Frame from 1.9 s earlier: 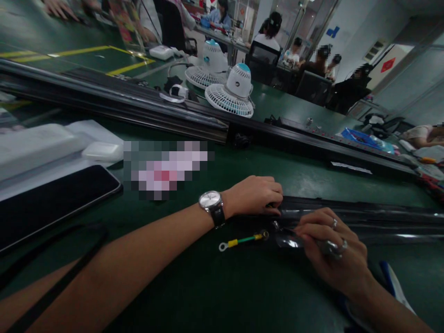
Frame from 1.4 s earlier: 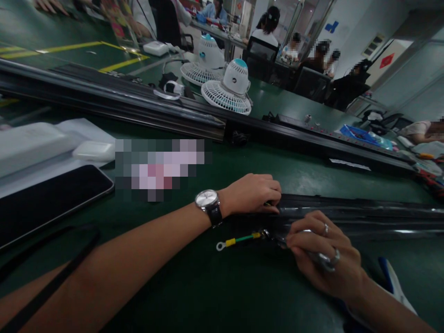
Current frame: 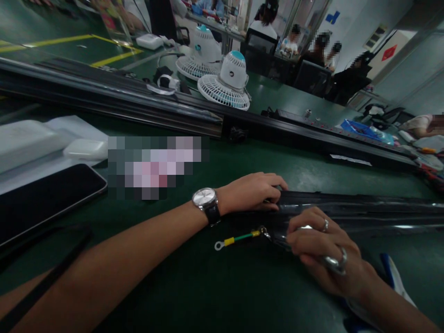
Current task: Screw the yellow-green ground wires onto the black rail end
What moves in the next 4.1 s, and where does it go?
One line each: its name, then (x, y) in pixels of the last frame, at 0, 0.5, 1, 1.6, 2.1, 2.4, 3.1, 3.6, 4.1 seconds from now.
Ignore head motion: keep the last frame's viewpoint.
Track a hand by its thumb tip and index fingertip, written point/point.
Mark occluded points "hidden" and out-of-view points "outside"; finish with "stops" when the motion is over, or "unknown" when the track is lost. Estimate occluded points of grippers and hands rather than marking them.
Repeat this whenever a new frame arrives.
silver metal wrench: (308, 250) (306, 241) (305, 251) (308, 252) (304, 246) (305, 241) (305, 252) (308, 242) (304, 248)
right hand: (302, 251)/(298, 255) (300, 241)/(297, 247) (298, 252)/(296, 256) (301, 250)/(297, 256) (299, 245)/(293, 250) (301, 240)/(297, 247) (298, 251)/(292, 255) (299, 244)/(294, 250) (295, 248)/(293, 253)

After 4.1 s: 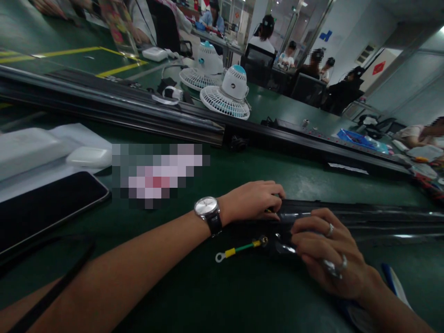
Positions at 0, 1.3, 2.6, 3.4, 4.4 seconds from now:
silver metal wrench: (308, 258) (310, 263) (324, 197) (320, 200) (323, 197)
left hand: (276, 218)/(276, 213) (277, 219)/(276, 215) (276, 223)/(272, 223) (291, 255)/(301, 259) (289, 255)/(300, 256)
right hand: (299, 258)/(297, 264) (312, 267)/(306, 276) (326, 194)/(315, 195) (320, 193)/(311, 195) (322, 191)/(312, 193)

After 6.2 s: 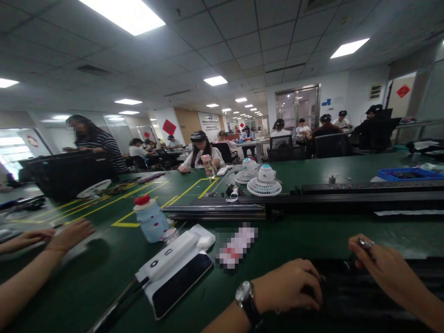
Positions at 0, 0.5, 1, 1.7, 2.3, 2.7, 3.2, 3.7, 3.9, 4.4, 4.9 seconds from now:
silver metal wrench: (361, 251) (361, 251) (355, 254) (348, 248) (335, 252) (338, 257) (335, 258) (330, 258) (331, 257) (338, 252) (338, 255)
left hand: (323, 315)/(325, 311) (320, 310)/(329, 312) (320, 314)/(327, 313) (320, 302)/(324, 298) (321, 300)/(324, 296) (319, 299)/(324, 297) (320, 300)/(324, 298) (318, 301)/(323, 300) (319, 301)/(324, 301) (322, 303)/(326, 299) (321, 302)/(322, 296)
right hand: (350, 247)/(350, 254) (350, 245)/(351, 252) (346, 250)/(346, 255) (337, 247)/(341, 253) (325, 253)/(327, 257) (322, 260)/(328, 261) (322, 260)/(328, 265) (319, 256)/(324, 265) (323, 254)/(324, 263) (327, 250)/(328, 253) (326, 255)/(330, 258)

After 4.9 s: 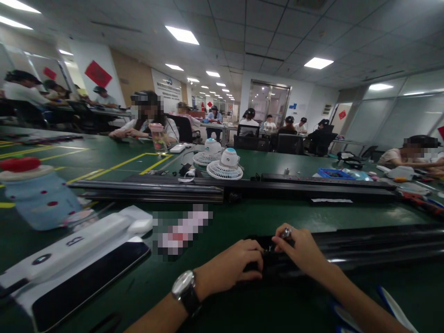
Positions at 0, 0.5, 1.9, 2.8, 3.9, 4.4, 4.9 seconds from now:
silver metal wrench: (283, 238) (285, 236) (284, 240) (282, 228) (284, 241) (288, 237) (293, 235)
left hand: (263, 281)/(265, 276) (258, 280)/(266, 278) (262, 280)/(265, 277) (258, 264)/(265, 264) (259, 277)/(270, 235) (259, 276)/(272, 234) (260, 277)/(273, 233)
right hand: (274, 238)/(276, 241) (276, 235)/(277, 240) (275, 240)/(276, 248) (280, 228)/(278, 237) (278, 241)/(275, 247) (281, 239)/(277, 245) (285, 237)/(280, 244)

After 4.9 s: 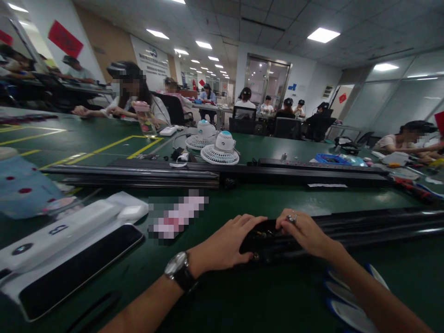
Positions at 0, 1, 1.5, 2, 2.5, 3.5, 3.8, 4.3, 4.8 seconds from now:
silver metal wrench: (289, 221) (288, 220) (283, 222) (284, 218) (276, 223) (283, 219) (283, 219) (278, 221) (284, 217)
left hand: (255, 261)/(268, 219) (258, 259)/(270, 220) (257, 260)/(272, 221) (259, 259)/(268, 224) (254, 260)/(265, 228) (262, 263)/(269, 229) (257, 259)/(267, 227) (260, 258)/(267, 224) (258, 258)/(270, 221)

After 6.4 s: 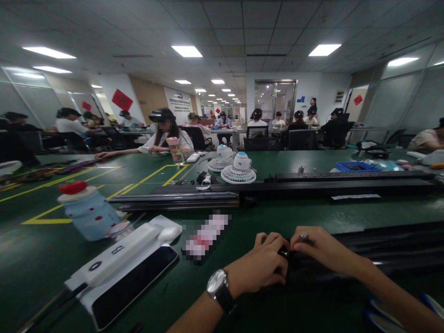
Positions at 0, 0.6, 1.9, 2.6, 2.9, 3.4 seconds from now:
silver metal wrench: (301, 241) (298, 238) (307, 234) (306, 240) (305, 238) (309, 236)
left hand: (287, 286)/(286, 281) (281, 279)/(287, 275) (262, 222)/(273, 228) (271, 234)/(276, 225) (275, 244)/(281, 229) (267, 229)/(275, 223)
right hand: (293, 245)/(293, 252) (291, 242)/(292, 250) (298, 239)/(299, 245) (296, 245)/(295, 249) (297, 244)/(296, 248) (300, 241)/(300, 247)

